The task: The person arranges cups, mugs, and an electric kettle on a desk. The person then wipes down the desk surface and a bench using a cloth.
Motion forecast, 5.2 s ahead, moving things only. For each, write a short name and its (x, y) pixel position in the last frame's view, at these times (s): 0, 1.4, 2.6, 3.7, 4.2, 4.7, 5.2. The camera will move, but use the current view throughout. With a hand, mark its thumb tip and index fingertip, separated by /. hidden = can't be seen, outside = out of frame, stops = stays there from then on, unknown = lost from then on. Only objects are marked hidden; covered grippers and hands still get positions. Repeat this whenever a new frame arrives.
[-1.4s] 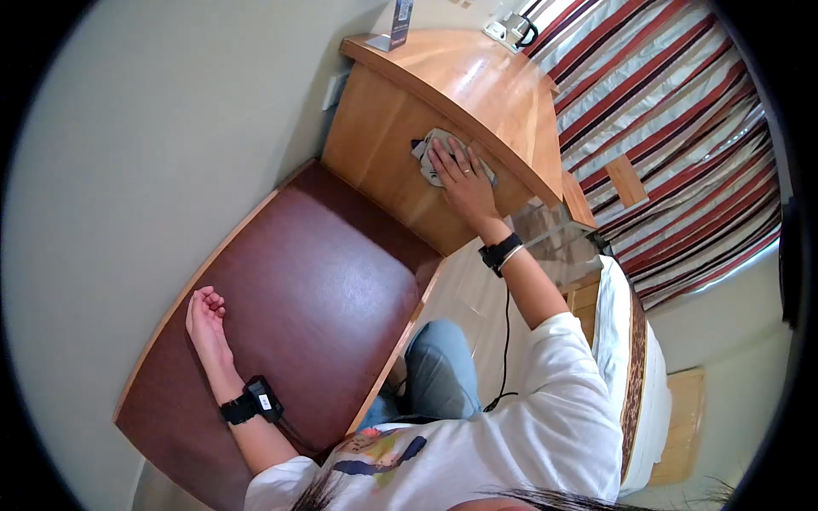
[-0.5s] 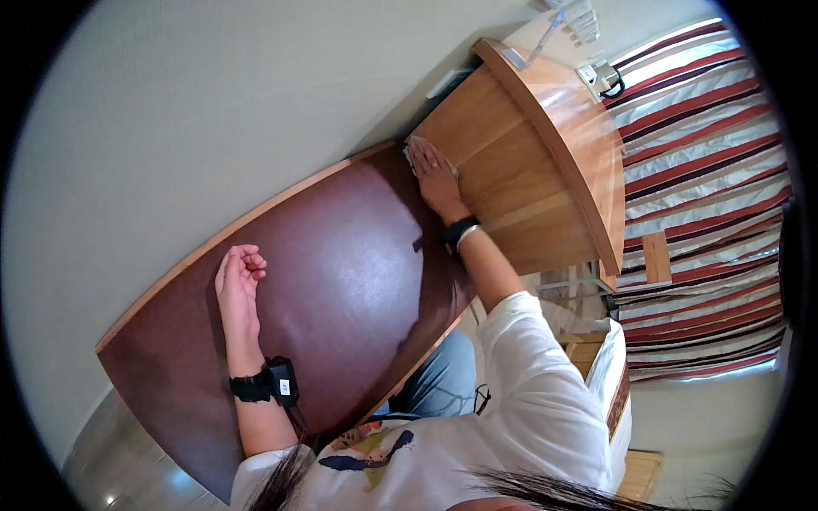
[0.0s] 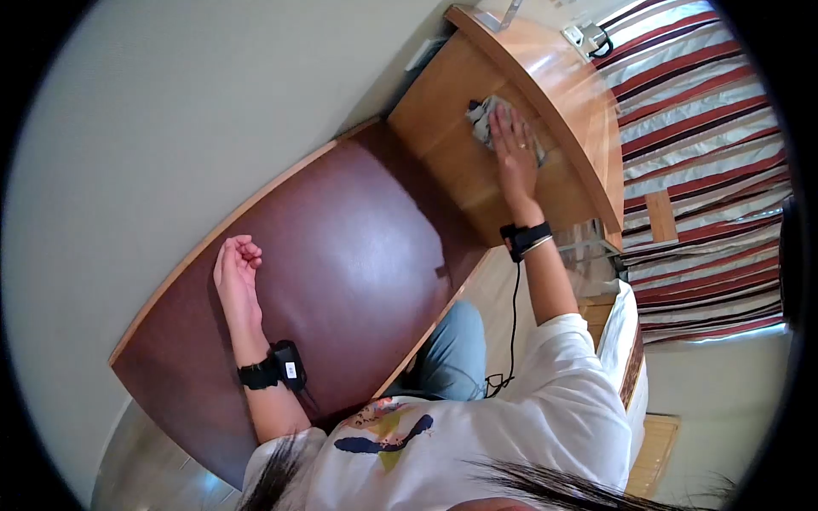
blue and white patterned cloth: (501, 129) (452, 212) (150, 333) (418, 172) (172, 402) (301, 292) (438, 230)
left hand: (229, 237)/(246, 235) (204, 452)/(182, 448) (209, 455)/(182, 461) (204, 458)/(182, 455) (202, 469)/(175, 468) (198, 464)/(176, 461) (204, 472)/(183, 462)
right hand: (507, 144)/(493, 112) (455, 216)/(457, 196) (141, 341)/(137, 336) (416, 175)/(417, 161) (176, 412)/(150, 404) (310, 297)/(284, 288) (436, 235)/(440, 212)

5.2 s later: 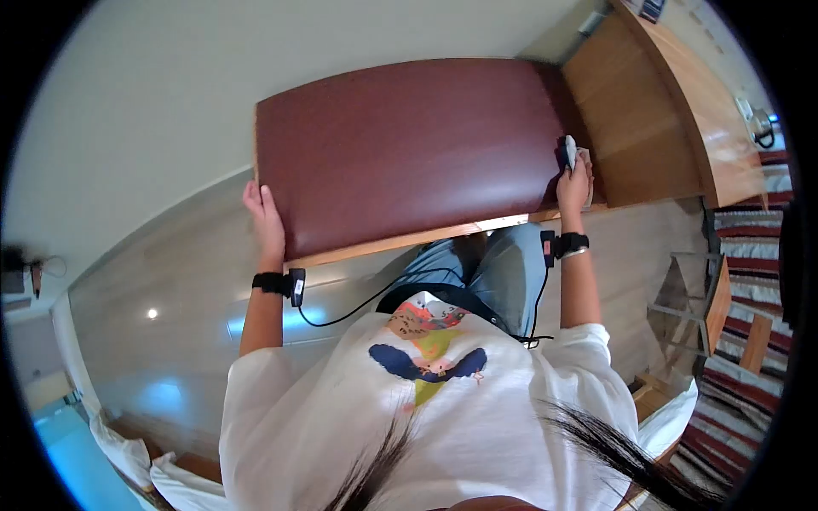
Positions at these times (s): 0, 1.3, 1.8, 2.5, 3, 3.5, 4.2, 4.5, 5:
blue and white patterned cloth: (571, 162) (586, 177) (345, 218) (305, 237) (532, 222) (615, 206) (569, 99) (559, 93) (347, 193)
left hand: (263, 185)/(252, 179) (235, 209)/(251, 192) (233, 247)/(240, 230) (241, 250)/(247, 235) (247, 240)/(252, 228) (249, 242)/(252, 230) (252, 245)/(253, 236) (252, 246)/(256, 237) (272, 226)/(256, 214)
right hand: (568, 166)/(578, 149) (583, 184)/(593, 168) (353, 230)/(322, 221) (307, 254)/(288, 252) (538, 231)/(518, 219) (611, 215)/(624, 198) (567, 96)/(571, 94) (558, 95)/(560, 82) (348, 208)/(326, 184)

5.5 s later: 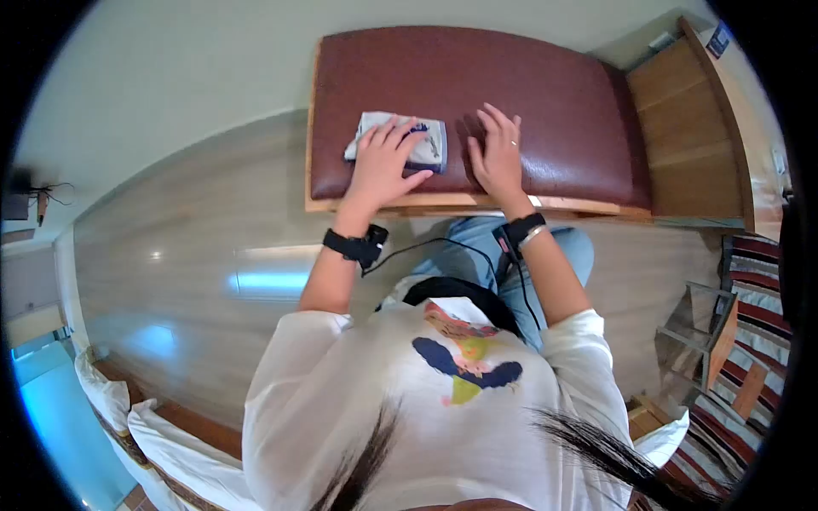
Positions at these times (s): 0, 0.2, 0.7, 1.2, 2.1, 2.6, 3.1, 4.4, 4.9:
blue and white patterned cloth: (399, 142) (397, 144) (305, 165) (262, 199) (274, 194) (360, 137) (500, 140) (483, 149) (484, 148)
left hand: (427, 167)/(424, 129) (419, 159)/(420, 129) (267, 161)/(289, 140) (246, 199)/(255, 182) (234, 226)/(269, 168) (334, 171)/(333, 148) (472, 156)/(464, 141) (414, 140)/(390, 124) (446, 131)/(441, 122)
right hand: (475, 135)/(484, 109) (470, 137)/(480, 110) (468, 136)/(478, 112) (472, 138)/(476, 119) (306, 217)/(287, 180) (418, 119)/(418, 69) (554, 109)/(570, 65) (545, 136)/(553, 119) (532, 153)/(544, 128)

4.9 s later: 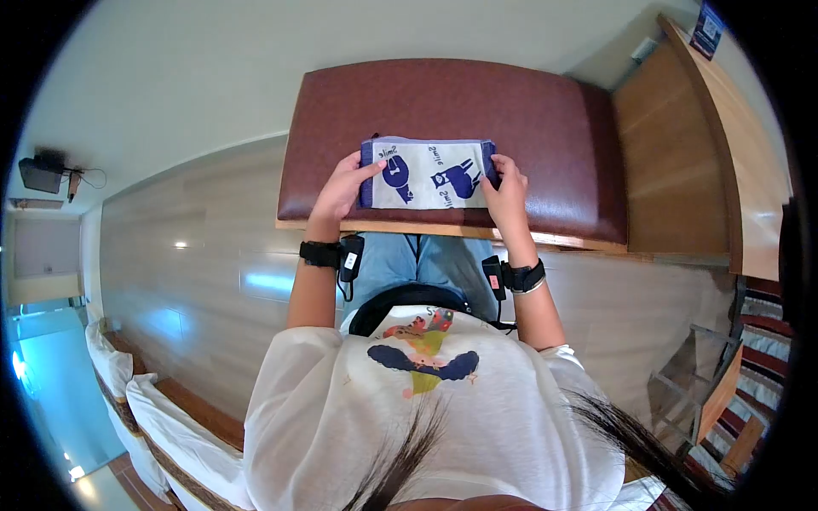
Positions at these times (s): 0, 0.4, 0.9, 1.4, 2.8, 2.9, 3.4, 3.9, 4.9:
blue and white patterned cloth: (427, 174) (429, 173) (308, 181) (207, 235) (332, 115) (314, 113) (328, 214) (328, 147) (352, 190)
left hand: (384, 159)/(386, 150) (379, 153)/(378, 140) (284, 175)/(289, 154) (191, 242)/(191, 220) (319, 98)/(343, 102) (304, 95)/(332, 103) (319, 211)/(332, 201) (315, 136)/(332, 131) (344, 178)/(357, 178)
right hand: (483, 178)/(498, 152) (479, 173)/(487, 148) (340, 201)/(328, 167) (353, 166)/(343, 153) (320, 202)/(313, 180) (322, 205)/(314, 182) (318, 204)/(313, 183) (315, 208)/(318, 184) (320, 216)/(322, 190)

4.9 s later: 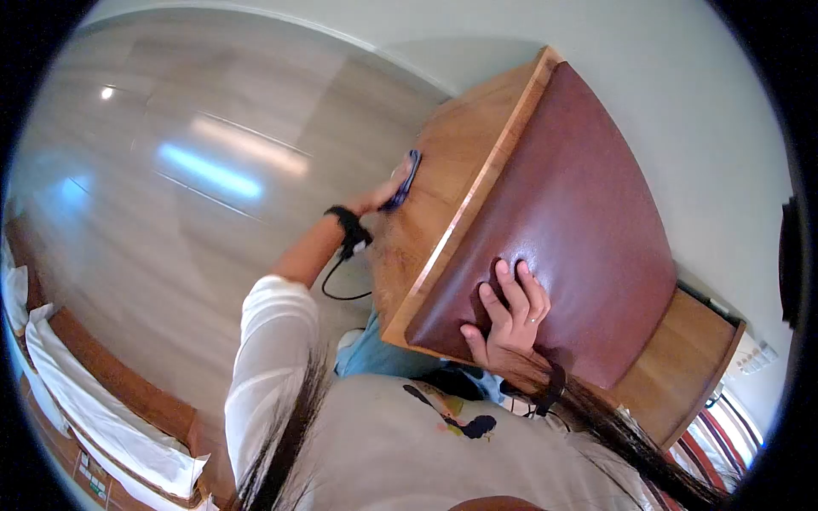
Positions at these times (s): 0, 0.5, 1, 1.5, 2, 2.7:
blue and white patterned cloth: (404, 180) (422, 144) (378, 247) (429, 247) (335, 217) (473, 308)
left hand: (410, 163)/(412, 162) (425, 125)/(435, 146) (382, 237)/(390, 231) (425, 255)/(429, 208) (355, 209)/(311, 181) (487, 290)/(500, 266)
right hand: (460, 324)/(484, 284) (460, 328)/(478, 290) (484, 328)/(507, 292) (556, 254)/(560, 237) (593, 330)/(619, 314) (620, 357)/(633, 353)

